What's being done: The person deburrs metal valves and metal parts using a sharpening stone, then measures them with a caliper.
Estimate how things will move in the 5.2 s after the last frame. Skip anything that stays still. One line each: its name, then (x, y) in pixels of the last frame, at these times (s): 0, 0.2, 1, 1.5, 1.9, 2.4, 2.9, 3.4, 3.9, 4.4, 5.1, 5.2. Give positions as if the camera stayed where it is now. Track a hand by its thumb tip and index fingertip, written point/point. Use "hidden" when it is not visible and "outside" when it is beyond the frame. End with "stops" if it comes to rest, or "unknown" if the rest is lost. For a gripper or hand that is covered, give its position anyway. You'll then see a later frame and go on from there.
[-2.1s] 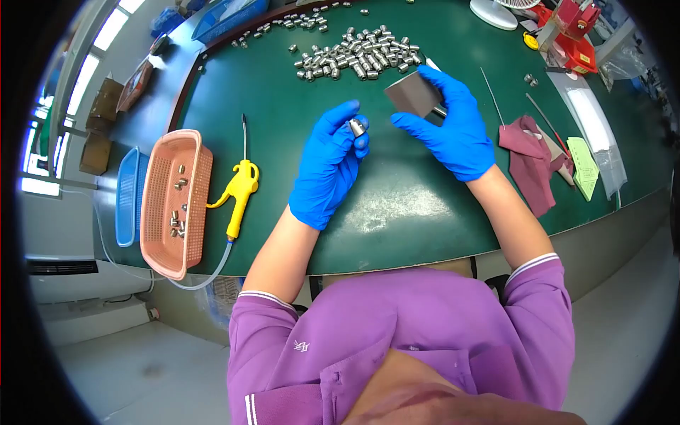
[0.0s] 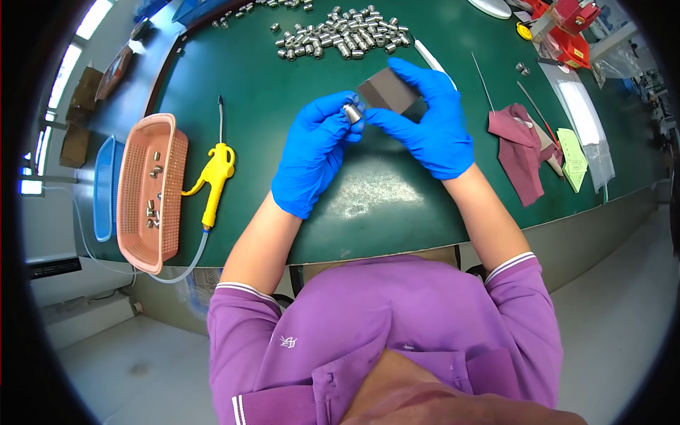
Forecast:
gray sharpening stone block: (388, 91) (406, 82) (398, 84) (372, 102) (355, 130) (404, 77) (369, 101) (397, 83) (351, 124) (373, 102) (399, 84) (395, 85)
small cylindrical metal valve: (352, 113) (353, 109) (350, 106) (351, 106) (352, 106) (354, 106) (352, 107) (350, 107) hidden hidden (340, 105) (342, 104)
left hand: (342, 114)/(354, 93) (342, 110)/(352, 92) (338, 107)/(345, 86) (345, 110)/(342, 87) (351, 108)/(336, 80) (343, 108)/(353, 87) (345, 105)/(343, 83) (340, 110)/(346, 89) (345, 115)/(351, 98) (335, 108)/(343, 94) (328, 105)/(335, 89) (329, 105)/(336, 88)
right hand: (363, 139)/(378, 77) (385, 111)/(418, 57) (381, 106)/(411, 60) (354, 145)/(376, 79) (355, 148)/(374, 83) (391, 95)/(418, 56) (354, 147)/(374, 79) (379, 114)/(409, 61) (348, 161)/(361, 93) (363, 136)/(387, 72) (376, 114)/(408, 60) (372, 121)/(402, 63)

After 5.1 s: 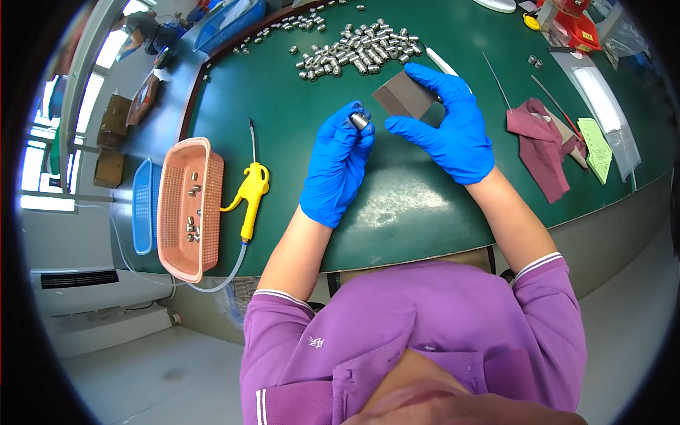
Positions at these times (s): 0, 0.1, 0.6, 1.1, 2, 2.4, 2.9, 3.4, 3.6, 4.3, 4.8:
gray sharpening stone block: (405, 96) (401, 98) (372, 130) (405, 131) (404, 137) (404, 137) (404, 137) (404, 137) (398, 137) (380, 127) (414, 90)
small cylindrical metal valve: (359, 120) (361, 119) (358, 120) (355, 121) (375, 147) (383, 134) (384, 136) (357, 119) (355, 115) (363, 122) (370, 128)
left hand: (347, 121)/(353, 106) (348, 122)/(354, 105) (358, 127)/(360, 109) (342, 124)/(350, 102) (361, 119)/(390, 113) (371, 129)/(386, 121) (370, 124)/(393, 130) (341, 118)/(354, 103) (336, 120)/(349, 101) (362, 124)/(368, 114) (358, 131)/(369, 116)
right hand: (391, 126)/(415, 70) (389, 133)/(410, 74) (376, 165)/(383, 100) (390, 144)/(392, 95) (379, 152)/(379, 132) (386, 143)/(390, 119) (383, 146)/(387, 122) (400, 140)/(408, 97) (397, 156)/(405, 107) (389, 146)/(397, 85) (406, 112)/(423, 67)

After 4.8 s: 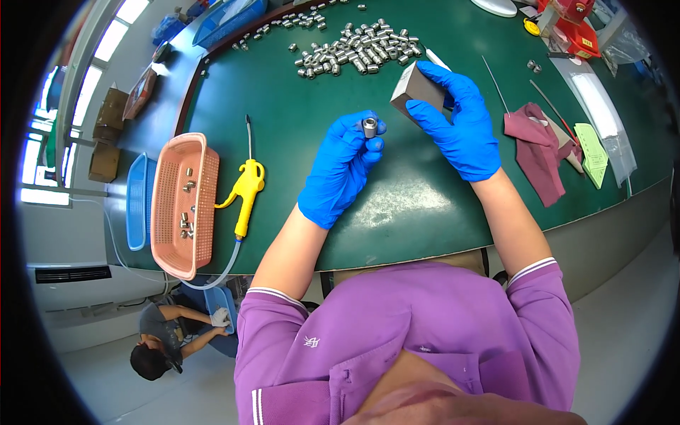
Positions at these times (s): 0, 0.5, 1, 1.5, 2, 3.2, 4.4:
gray sharpening stone block: (418, 91) (388, 121) (388, 131) (415, 96) (398, 116) (399, 107) (416, 94)
left hand: (357, 130)/(369, 116) (357, 119)/(356, 102) (366, 121)/(360, 101) (365, 126)/(353, 103) (366, 125)/(355, 102) (366, 133)/(371, 118) (353, 120)/(369, 104)
right hand: (406, 113)/(425, 69) (391, 148)/(397, 88) (388, 154)/(395, 93) (397, 127)/(413, 75) (396, 153)/(401, 94) (390, 150)/(399, 91) (406, 115)/(427, 72)

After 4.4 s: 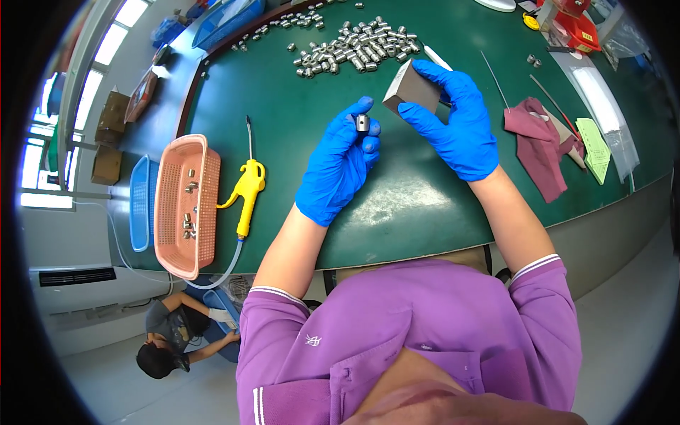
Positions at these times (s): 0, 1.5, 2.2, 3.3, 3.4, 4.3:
gray sharpening stone block: (411, 90) (394, 129) stops
left hand: (350, 118)/(366, 102) (344, 117)/(359, 99) (342, 113)/(357, 100) (266, 94)/(268, 85) (209, 126)/(212, 124) (181, 205)/(170, 192)
right hand: (403, 112)/(423, 68) (402, 118)/(398, 102) (404, 116)/(398, 102) (440, 88)/(426, 94) (430, 99)/(419, 96) (519, 44)/(519, 35)

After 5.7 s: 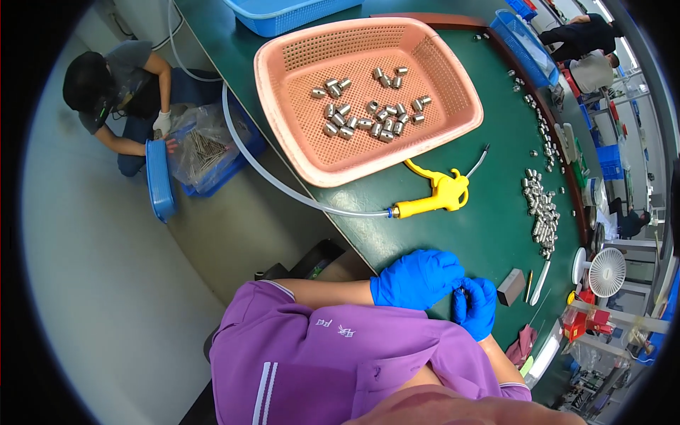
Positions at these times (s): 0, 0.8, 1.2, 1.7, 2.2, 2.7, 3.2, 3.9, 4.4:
small cylindrical metal valve: hidden (462, 276) (494, 277) (492, 275) (486, 276) (487, 275) (486, 276) (484, 276) (484, 284)
left hand: (452, 286)/(454, 278) (441, 255)/(449, 242) (442, 251)/(445, 240) (444, 255)/(445, 245) (447, 260)/(448, 251) (447, 259)/(448, 251) (445, 261)/(445, 254) (445, 266)/(446, 257) (451, 262)/(455, 252)
right hand: (459, 293)/(463, 281) (457, 288)/(477, 265) (492, 287)/(514, 271) (490, 286)/(508, 270) (485, 288)/(502, 270) (487, 287)/(506, 271) (485, 290)/(503, 272) (485, 291)/(503, 274) (487, 300)/(509, 274)

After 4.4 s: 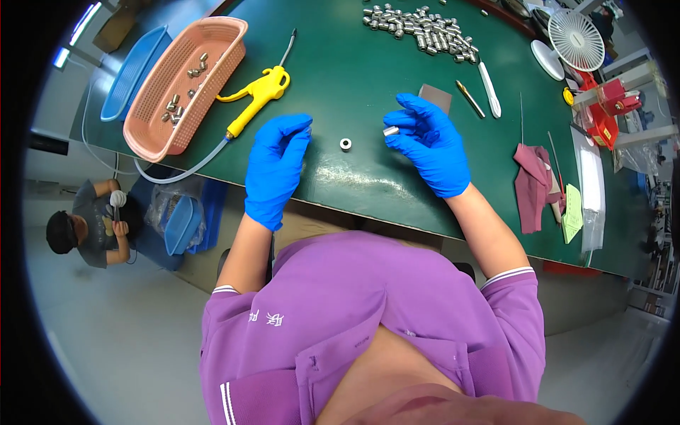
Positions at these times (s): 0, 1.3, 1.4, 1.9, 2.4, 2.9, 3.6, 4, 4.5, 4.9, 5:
small cylindrical metal valve: (391, 131) (316, 130) (315, 129) (339, 128) (335, 124) (381, 144) (383, 150) (376, 151) (381, 147) stops
thin metal needle file: (522, 118) (522, 118) (522, 118) (522, 118) (522, 118) (522, 118) (522, 118) (512, 120) (531, 101) (476, 165) (471, 161)
left hand: (310, 135)/(311, 124) (302, 131)/(317, 107) (302, 131)/(316, 107) (327, 130)/(337, 107) (326, 126)/(334, 105) (373, 146)/(382, 128) (376, 150)/(384, 133) (371, 152)/(378, 133) (375, 146)/(384, 130) stops
right hand: (393, 140)/(399, 99) (428, 107)/(445, 81) (425, 113)/(445, 85) (419, 125)/(435, 90) (510, 85)/(513, 77) (464, 104)/(473, 97) (513, 111)/(517, 114) (512, 112)/(519, 118) (527, 89)/(532, 79) (435, 154)/(432, 144) (430, 154)/(427, 143)

